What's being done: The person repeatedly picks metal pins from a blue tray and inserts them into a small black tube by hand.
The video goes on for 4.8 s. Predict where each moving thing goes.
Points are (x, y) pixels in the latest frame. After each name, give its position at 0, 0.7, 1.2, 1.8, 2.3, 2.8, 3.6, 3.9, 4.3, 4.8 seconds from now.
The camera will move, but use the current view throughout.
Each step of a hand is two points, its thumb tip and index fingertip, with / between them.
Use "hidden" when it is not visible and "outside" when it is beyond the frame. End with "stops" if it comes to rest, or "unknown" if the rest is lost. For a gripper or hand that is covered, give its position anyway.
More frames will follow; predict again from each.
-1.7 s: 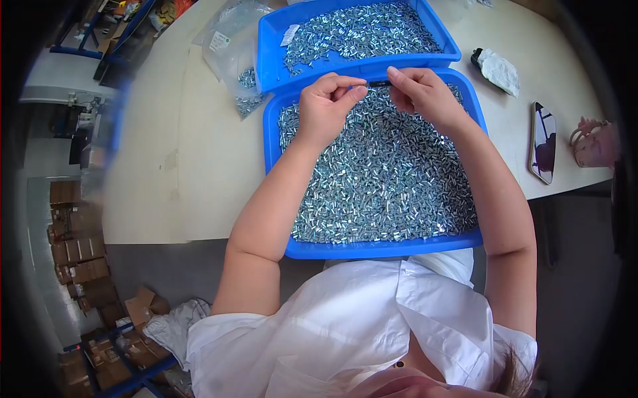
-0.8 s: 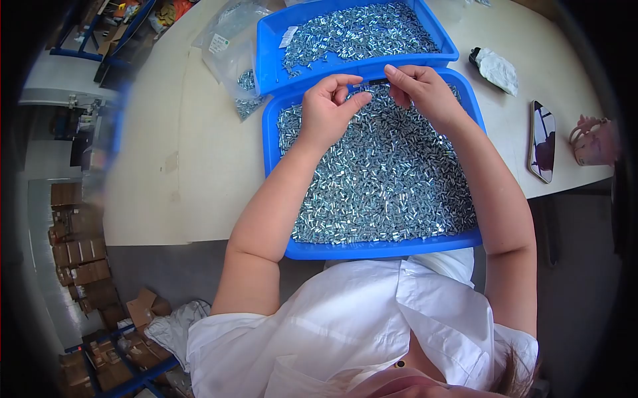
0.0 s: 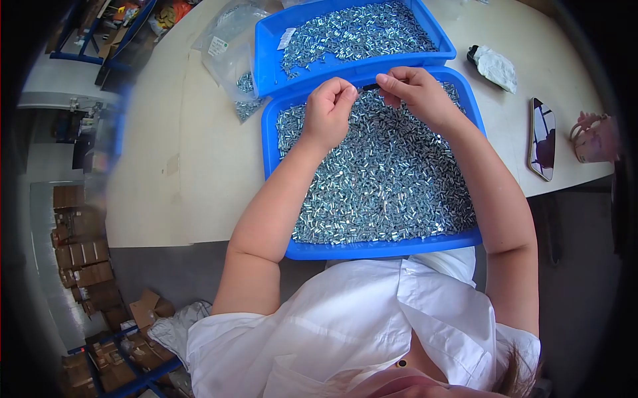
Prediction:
small silver metal pin: hidden hidden hidden hidden (347, 93) (352, 85) (353, 80) (358, 82) stops
left hand: (354, 87)/(355, 95) (355, 88)/(354, 93) (351, 83)/(353, 90) (340, 87)/(347, 80) (343, 85)/(354, 88) (342, 83)/(351, 84) (350, 82)/(350, 79) (358, 86)/(356, 82) (362, 89)/(357, 86) (358, 90)/(355, 89)

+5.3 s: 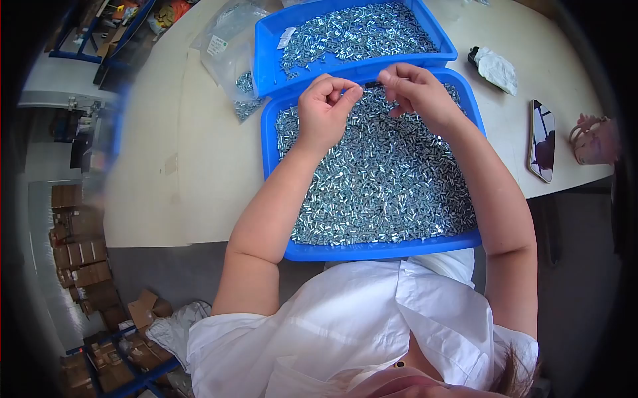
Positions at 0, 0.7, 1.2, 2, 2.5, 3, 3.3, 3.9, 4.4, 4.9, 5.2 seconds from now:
small black tube tool: (379, 85) (385, 90) (382, 92) (385, 90) (387, 90) (388, 91) (388, 90) (377, 78) (378, 85) (388, 70) (385, 75)
left hand: (359, 93)/(357, 89) (361, 96)/(358, 92) (366, 98)/(361, 98) (363, 96)/(359, 95) (366, 99)/(361, 97) (369, 100)/(363, 104) (369, 103)/(364, 107) (362, 93)/(355, 89) (361, 96)/(353, 91) (348, 88)/(349, 88) (337, 91)/(340, 79)
right hand: (380, 78)/(388, 93) (380, 97)/(379, 90) (385, 97)/(383, 90) (388, 96)/(383, 88) (384, 97)/(382, 88) (388, 96)/(387, 92) (391, 91)/(388, 84) (385, 76)/(382, 70) (381, 73)/(391, 90) (388, 70)/(393, 75) (386, 73)/(392, 76)

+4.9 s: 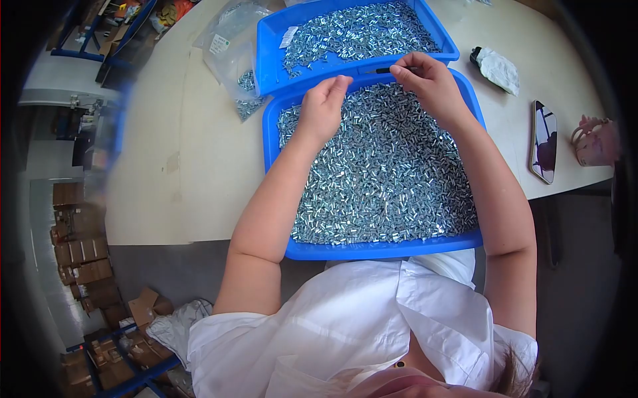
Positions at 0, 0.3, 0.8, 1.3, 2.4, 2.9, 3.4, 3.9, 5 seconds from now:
small black tube tool: (390, 70) (386, 74) (382, 76) (377, 78) (383, 85) (389, 72) (377, 76) (378, 84) (378, 84)

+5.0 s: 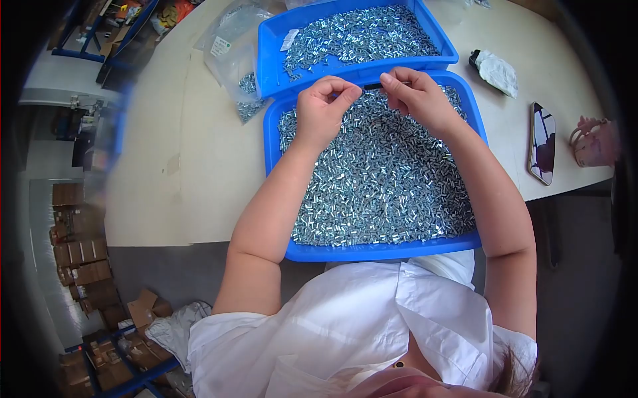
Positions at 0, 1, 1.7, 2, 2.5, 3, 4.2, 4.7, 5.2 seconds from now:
small black tube tool: (378, 87) (385, 91) (384, 88) (384, 87) (383, 91) (395, 67) (385, 85) hidden hidden
left hand: (358, 93)/(356, 91) (370, 103)/(363, 95) (358, 93)/(357, 97) (359, 94)/(356, 94) (360, 99)/(357, 98) (359, 93)/(360, 95) (349, 92)/(344, 96) (218, 56)/(206, 46) (349, 44)/(343, 38)
right hand: (381, 77)/(389, 96) (384, 75)/(394, 104) (380, 95)/(381, 93) (381, 94)/(381, 89) (382, 97)/(380, 90) (388, 76)/(392, 70) (384, 82)/(388, 89) unknown

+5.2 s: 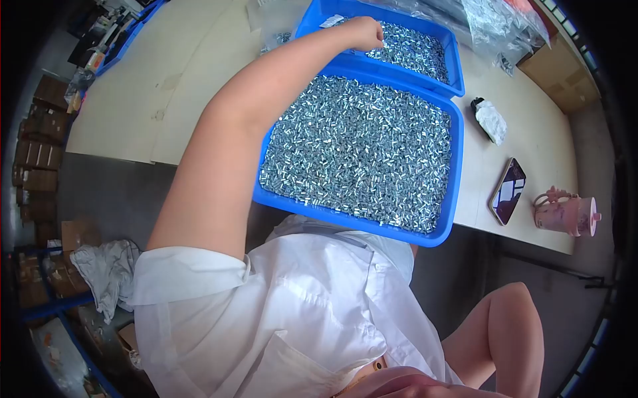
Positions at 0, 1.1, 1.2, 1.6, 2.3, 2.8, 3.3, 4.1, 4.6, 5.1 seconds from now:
small black tube tool: hidden hidden hidden hidden hidden (554, 383) (461, 108) (395, 81) stops

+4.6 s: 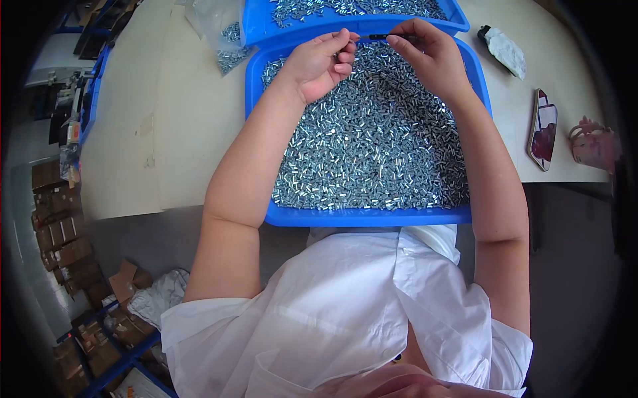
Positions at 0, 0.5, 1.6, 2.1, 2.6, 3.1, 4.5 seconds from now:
small black tube tool: (386, 37) (383, 42) (384, 42) (396, 52) (396, 36) (388, 39) (390, 38)
small silver metal pin: (355, 38) (357, 42) (361, 42) (370, 50) (370, 46) (364, 42) (366, 40)
left hand: (344, 33)/(355, 38) (352, 40)/(359, 40) (358, 40)/(362, 47) (365, 50)/(363, 49) (363, 42)/(368, 52) (362, 41)/(365, 46) (365, 45)/(360, 40)
right hand: (391, 40)/(392, 35) (387, 42)/(393, 43) (388, 41)/(393, 50) (386, 57)/(385, 48) (396, 32)/(395, 30) (396, 32)/(397, 40) (396, 28)/(391, 46)

